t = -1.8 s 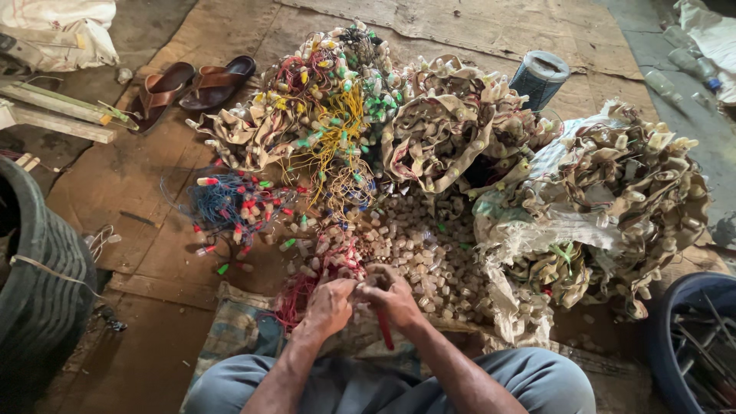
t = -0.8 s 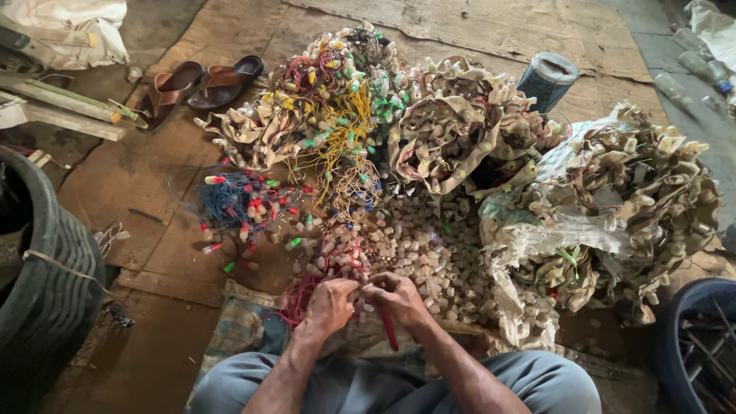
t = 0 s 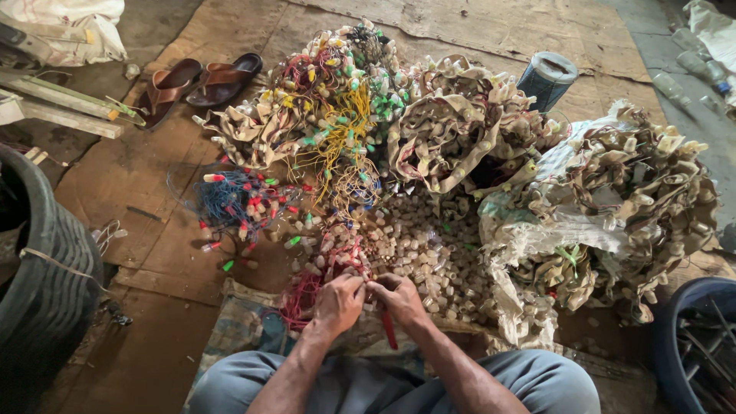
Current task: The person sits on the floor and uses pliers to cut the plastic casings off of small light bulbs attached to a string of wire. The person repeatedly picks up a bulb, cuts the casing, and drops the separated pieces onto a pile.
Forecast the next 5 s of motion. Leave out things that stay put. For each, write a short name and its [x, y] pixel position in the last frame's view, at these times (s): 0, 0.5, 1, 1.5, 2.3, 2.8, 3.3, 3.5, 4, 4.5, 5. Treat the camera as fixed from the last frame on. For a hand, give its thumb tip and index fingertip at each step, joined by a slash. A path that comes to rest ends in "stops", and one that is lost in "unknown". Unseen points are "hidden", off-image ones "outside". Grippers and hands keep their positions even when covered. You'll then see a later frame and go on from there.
red-handled pliers: [385, 315] [383, 305] [374, 304] [373, 303] [373, 304] [371, 306] [371, 306] [370, 306] [372, 300] [401, 284] [390, 298]
red wire string of small bulbs: [327, 279] [326, 283] [326, 281] [327, 281] [334, 283] [337, 283] [337, 283] [336, 283] [337, 283] stops
left hand: [363, 286]/[362, 282] [351, 274]/[349, 273] [339, 266]/[338, 266] [339, 270]/[338, 274] [336, 268]/[336, 268] [335, 263]/[334, 266] [338, 267]/[337, 265] [339, 270]/[338, 269] [340, 274]/[338, 275] [343, 276]/[342, 274] [345, 297]/[343, 288]
right hand: [374, 286]/[374, 290] [390, 316]/[396, 325] [378, 333]/[378, 321] [381, 331]/[375, 319] [384, 326]/[385, 322] [383, 328]/[380, 326] [383, 331]/[381, 326] [383, 332]/[381, 326] [377, 324]/[374, 304] [388, 288]/[386, 301] [382, 305]/[385, 318]

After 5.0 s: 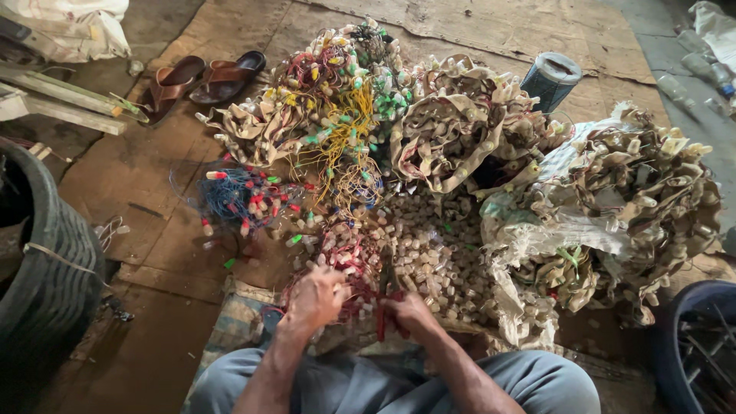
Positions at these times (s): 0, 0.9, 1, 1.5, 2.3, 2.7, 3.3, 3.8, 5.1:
red-handled pliers: [388, 293] [379, 316] stops
red wire string of small bulbs: [340, 278] [323, 280] [321, 279] [315, 281] [331, 281] [335, 270] [314, 288] [309, 288] [321, 284]
left hand: [343, 293]/[341, 283] [350, 297]/[346, 281] [352, 293]/[349, 282] [351, 285]/[352, 282] [357, 275]/[356, 274] [348, 264]/[351, 271] [347, 284]/[346, 279] [342, 284]/[344, 278] [333, 280]/[332, 273]
right hand: [380, 300]/[383, 313] [354, 304]/[348, 289] [361, 293]/[355, 283] [364, 287]/[364, 273] [366, 275]/[375, 265] [361, 279]/[360, 272] [352, 272]/[356, 284] [357, 275]/[355, 275] [362, 272]/[359, 272]

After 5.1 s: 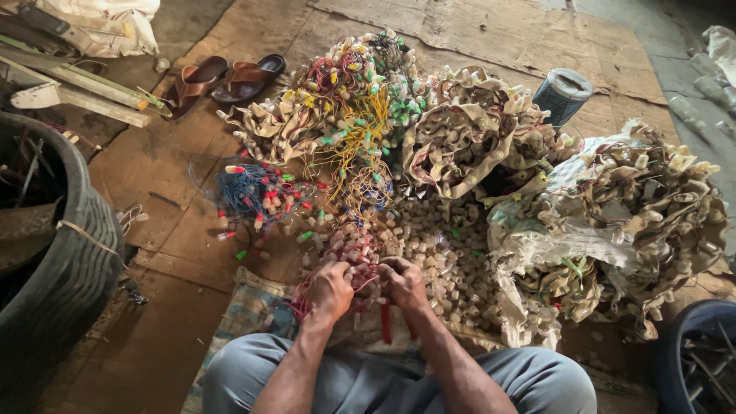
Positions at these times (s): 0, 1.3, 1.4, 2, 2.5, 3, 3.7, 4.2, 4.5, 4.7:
red-handled pliers: [389, 309] [397, 264] [389, 278] [381, 294] [382, 295] [381, 292] [379, 291] [381, 287] [380, 290] [399, 290]
left hand: [353, 270]/[351, 264] [346, 258]/[345, 256] [345, 257]/[345, 254] [343, 253]/[343, 251] [345, 256]/[345, 251] [347, 257]/[348, 253] [344, 258]/[345, 255] [346, 257]/[345, 254] [346, 255]/[348, 254] [335, 250]/[338, 248]
right hand: [380, 266]/[376, 266] [410, 306]/[401, 296] [408, 315]/[397, 300] [400, 325]/[388, 317] [401, 326]/[392, 320] [397, 324]/[386, 311] [388, 318]/[382, 309] [379, 307]/[383, 295] [377, 302]/[384, 319] [401, 298]/[394, 298]

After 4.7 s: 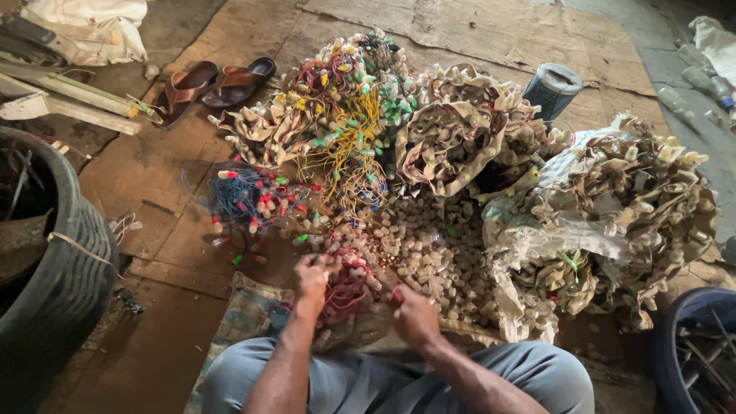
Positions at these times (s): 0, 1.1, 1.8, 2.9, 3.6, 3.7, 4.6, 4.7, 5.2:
red-handled pliers: [393, 294] [400, 314] [400, 314] [400, 314] [398, 295] [392, 287] [376, 291] stops
red wire string of small bulbs: [343, 287] [331, 283] stops
left hand: [328, 256]/[331, 254] [365, 281]/[371, 269] [367, 274]/[368, 266] [368, 280]/[367, 277] [358, 267]/[355, 260] [356, 265]/[353, 259] [346, 262]/[343, 256] stops
right hand: [395, 302]/[388, 303] [392, 283]/[395, 275] [380, 273]/[378, 267] [380, 267]/[375, 271] [392, 305]/[399, 310] [387, 297]/[390, 304] [376, 313]/[388, 315] [376, 313]/[388, 315] [372, 310]/[382, 302]

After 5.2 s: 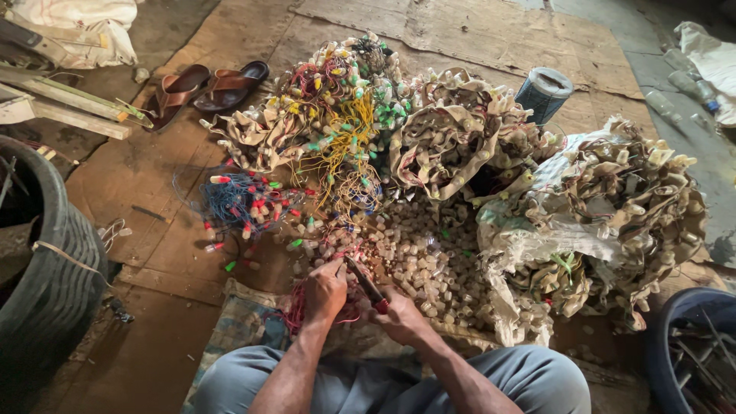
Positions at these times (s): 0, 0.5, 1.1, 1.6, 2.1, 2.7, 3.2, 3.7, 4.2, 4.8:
red-handled pliers: [371, 293] [398, 287] [401, 299] [410, 314] [410, 314] [410, 314] [410, 314] [410, 314] [410, 314] [390, 298]
left hand: [344, 265]/[343, 260] [355, 270]/[352, 252] [358, 290]/[363, 285] [364, 294]/[370, 285] [372, 283]/[369, 281] [370, 282]/[369, 278] [364, 283]/[367, 270] [370, 290]/[373, 272] [368, 278]/[367, 274] [345, 264]/[344, 262]
right hand: [368, 313]/[379, 305] [386, 290]/[392, 298] [394, 308]/[401, 301] [375, 303]/[373, 292] [383, 280]/[379, 278] [391, 271]/[392, 261] [382, 276]/[377, 273] [381, 281]/[379, 277] [392, 275]/[391, 271] [386, 304]/[390, 309]

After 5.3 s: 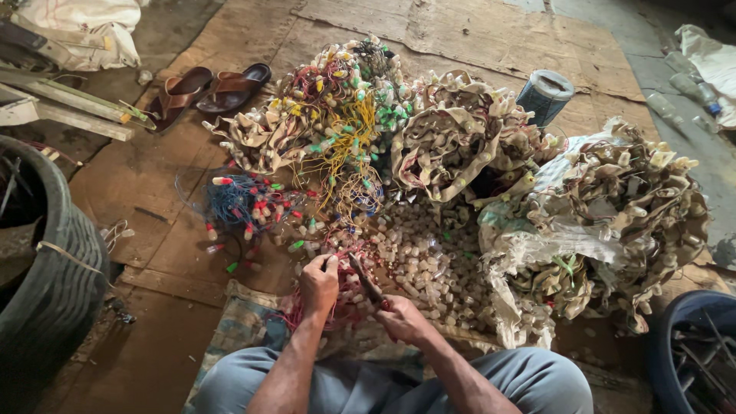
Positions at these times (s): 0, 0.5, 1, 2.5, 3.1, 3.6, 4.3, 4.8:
red-handled pliers: [374, 296] [372, 297] [375, 300] [398, 290] [392, 315] stops
left hand: [333, 256]/[331, 256] [340, 263]/[338, 261] [339, 268]/[339, 270] [369, 296]/[369, 286] [361, 291]/[365, 279] [362, 292]/[368, 281] [368, 288]/[367, 281] [360, 286]/[360, 274]
right hand: [373, 312]/[374, 318] [369, 314]/[378, 316] [376, 317]/[378, 312] [388, 294]/[398, 306] [384, 274]/[378, 285] [381, 276]/[381, 285] [388, 271]/[386, 270] [388, 271]/[382, 273]

